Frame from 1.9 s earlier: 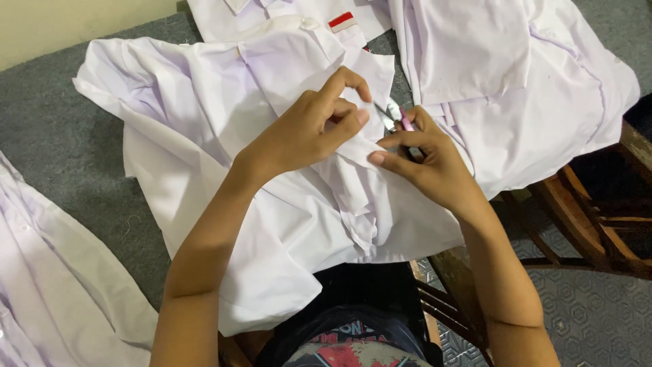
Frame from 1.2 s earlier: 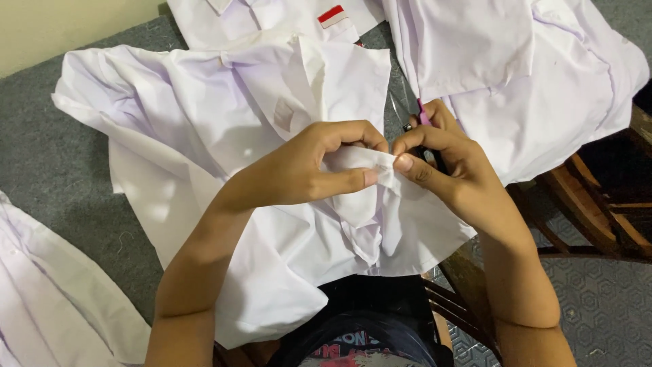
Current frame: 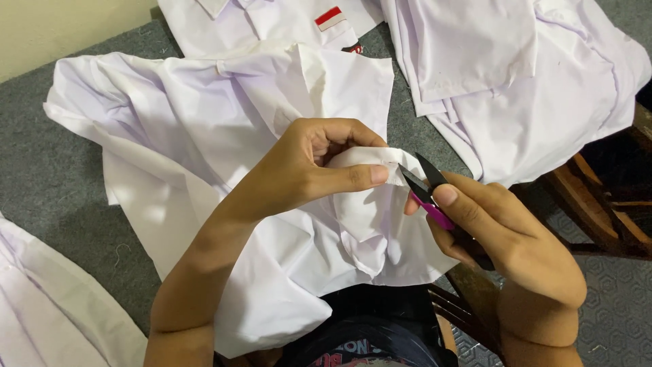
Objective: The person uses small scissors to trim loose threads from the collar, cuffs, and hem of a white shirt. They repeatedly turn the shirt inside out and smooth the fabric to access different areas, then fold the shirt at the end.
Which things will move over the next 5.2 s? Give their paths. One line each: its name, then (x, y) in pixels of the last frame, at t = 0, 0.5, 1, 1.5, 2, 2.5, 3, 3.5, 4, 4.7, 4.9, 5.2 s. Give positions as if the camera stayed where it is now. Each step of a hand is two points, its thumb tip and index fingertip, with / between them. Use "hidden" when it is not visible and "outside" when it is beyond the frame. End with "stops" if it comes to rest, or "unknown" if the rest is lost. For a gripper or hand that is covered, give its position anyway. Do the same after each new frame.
white shirt: (290, 220) (293, 220) (293, 219) (291, 220) (290, 218) (292, 218) (296, 217) (295, 218) (298, 224) (300, 228) (302, 225) (304, 219)
pink and black thread snips: (436, 202) (435, 200) (419, 184) (416, 178) (422, 167) (419, 169) (420, 166) (417, 171) (433, 142) (427, 156) (434, 152) (435, 148)
left hand: (387, 176)/(391, 160) (388, 174)/(393, 155) (385, 166)/(386, 149) (386, 167)/(391, 152) (375, 138)/(387, 143) (380, 143)/(392, 145) (378, 143)/(395, 142) (379, 142)/(395, 142) (390, 150)/(401, 155) (397, 157)/(406, 165) (390, 149)/(395, 161) (383, 143)/(385, 162)
right hand: (441, 188)/(410, 219) (436, 188)/(417, 221) (424, 191)/(423, 199) (425, 184)/(421, 170) (413, 184)/(424, 150) (412, 184)/(422, 172) (407, 177)/(428, 169) (406, 180)/(423, 174) (392, 159)/(412, 147) (404, 161)/(403, 173) (404, 153)/(409, 165) (431, 171)/(424, 136)

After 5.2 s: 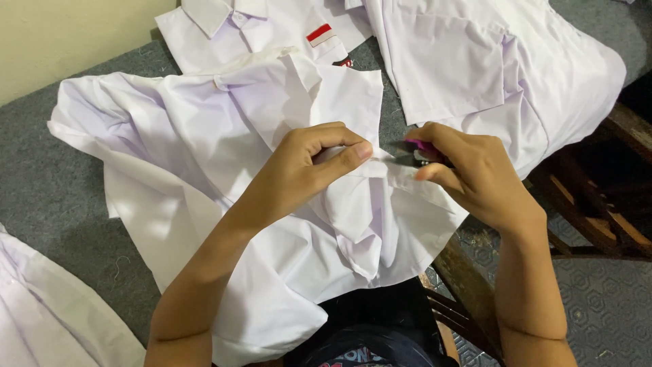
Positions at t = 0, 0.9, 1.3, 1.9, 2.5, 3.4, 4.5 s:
white shirt: (295, 224) (297, 219) (298, 218) (299, 216) (303, 206) (304, 227) (280, 208)
pink and black thread snips: (420, 154) (407, 161) (406, 161) (426, 127) (407, 156) (402, 171) (385, 165)
left hand: (368, 150)/(372, 168) (367, 148)/(369, 170) (367, 146)/(330, 175) (366, 142)/(335, 172) (357, 144)/(351, 147) (367, 183)/(359, 172) (326, 146)/(337, 148)
right hand: (416, 175)/(411, 143) (401, 181)/(404, 151) (398, 176)/(404, 156) (412, 138)/(417, 127) (370, 175)/(385, 172) (374, 184)/(369, 183) (361, 180)/(390, 151)

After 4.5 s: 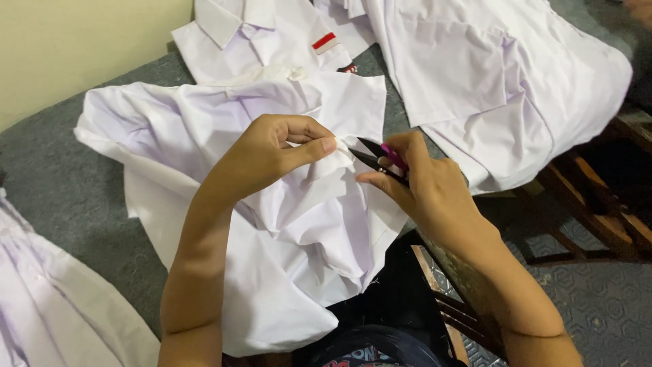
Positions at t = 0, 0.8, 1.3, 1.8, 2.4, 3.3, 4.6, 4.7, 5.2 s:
white shirt: (287, 202) (249, 199) (258, 216) (258, 208) (256, 202) (256, 194) (259, 190) stops
pink and black thread snips: (387, 162) (360, 146) (353, 166) (355, 166) (360, 181) (341, 173) (344, 166) stops
left hand: (331, 143)/(341, 146) (295, 149)/(304, 155) (305, 155)/(308, 168) (308, 167)/(309, 171) (307, 155)/(319, 160) (299, 138)/(302, 150) (303, 135)/(304, 150) stops
right hand: (364, 177)/(392, 149) (350, 165)/(335, 134) (327, 175)/(335, 165) (333, 169)/(338, 160) (366, 159)/(328, 201) (336, 188)/(329, 166) (335, 185)/(338, 149) stops

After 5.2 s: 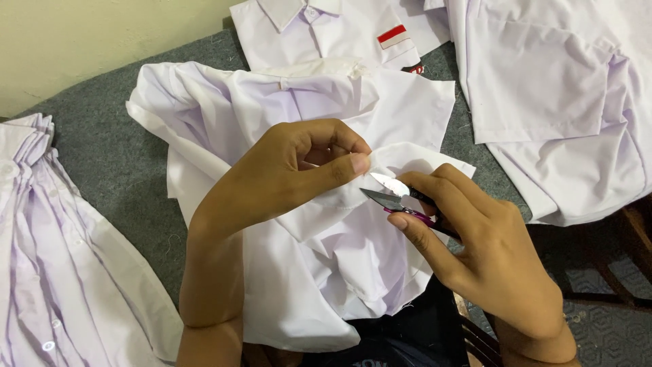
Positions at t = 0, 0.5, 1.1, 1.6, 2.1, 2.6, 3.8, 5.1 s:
pink and black thread snips: (407, 202) (404, 201) (399, 199) (393, 186) (441, 167) (416, 179) (412, 203) (427, 188)
left hand: (369, 160)/(366, 175) (368, 165)/(365, 178) (364, 162)/(367, 165) (365, 156)/(366, 161) (368, 158)/(367, 167) (369, 160)/(373, 166) (373, 184)/(390, 171) (387, 172)/(386, 174)
right hand: (395, 221)/(403, 180) (395, 222)/(403, 179) (393, 212)/(399, 176) (395, 196)/(396, 175) (427, 177)/(438, 143) (409, 193)/(410, 147) (393, 194)/(397, 174) (383, 191)/(403, 165)

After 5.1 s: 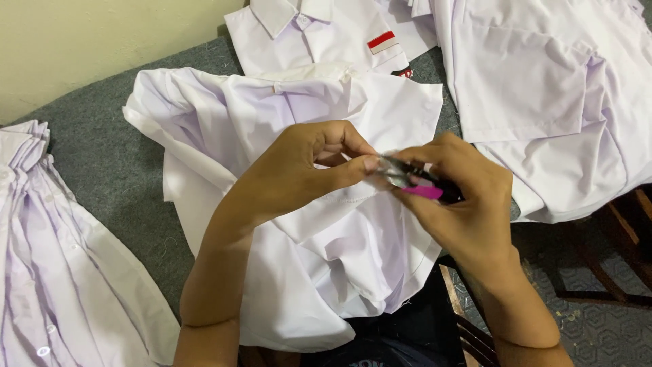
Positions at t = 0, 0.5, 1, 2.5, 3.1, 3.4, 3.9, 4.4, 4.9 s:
pink and black thread snips: (416, 181) (437, 170) (422, 180) (418, 184) (435, 180) (424, 186) stops
left hand: (377, 167)/(377, 169) (376, 160)/(373, 168) (373, 171)/(380, 176) (376, 179)/(383, 181) (375, 178)/(385, 177) (377, 180)/(387, 176) (380, 183)/(387, 168) (379, 182)/(386, 169) (379, 185)/(384, 172)
right hand: (374, 185)/(393, 160) (410, 217)/(418, 142) (409, 206)/(415, 162) (403, 194)/(425, 175) (422, 200)/(429, 164) (405, 201)/(421, 170) (406, 195)/(426, 176) (404, 197)/(423, 174) (404, 199)/(429, 179)

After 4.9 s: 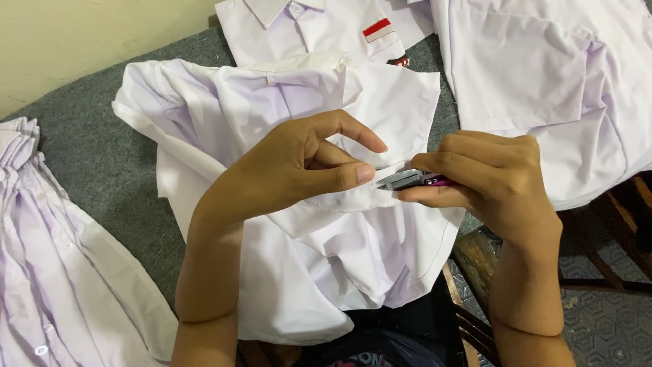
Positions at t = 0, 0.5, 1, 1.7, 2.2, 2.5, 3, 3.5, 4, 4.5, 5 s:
white shirt: (306, 214) (307, 214) (307, 215) (313, 215) (312, 202) (308, 197) (307, 196) (307, 194) (304, 228) (315, 224) (311, 223)
pink and black thread snips: (420, 179) (421, 177) (430, 174) (449, 162) (458, 147) (478, 140) (489, 136) (480, 159) (481, 153) (471, 181) (476, 177)
left hand: (374, 176)/(379, 163) (373, 175)/(379, 164) (374, 176)/(379, 163) (382, 178)/(377, 152) (359, 142)/(351, 119) (313, 92)/(306, 71) (289, 82)/(286, 66) (289, 69)/(301, 56) (393, 180)/(343, 192) (399, 159)/(354, 169) (404, 174)/(393, 160)
right hand: (400, 190)/(425, 169) (405, 191)/(430, 170) (408, 191)/(426, 159) (395, 172)/(405, 176) (413, 170)/(408, 155) (428, 168)/(428, 168) (443, 146)/(448, 154) (427, 200)/(417, 158) (408, 169)/(441, 150) (405, 167)/(411, 157) (405, 172)/(411, 170)

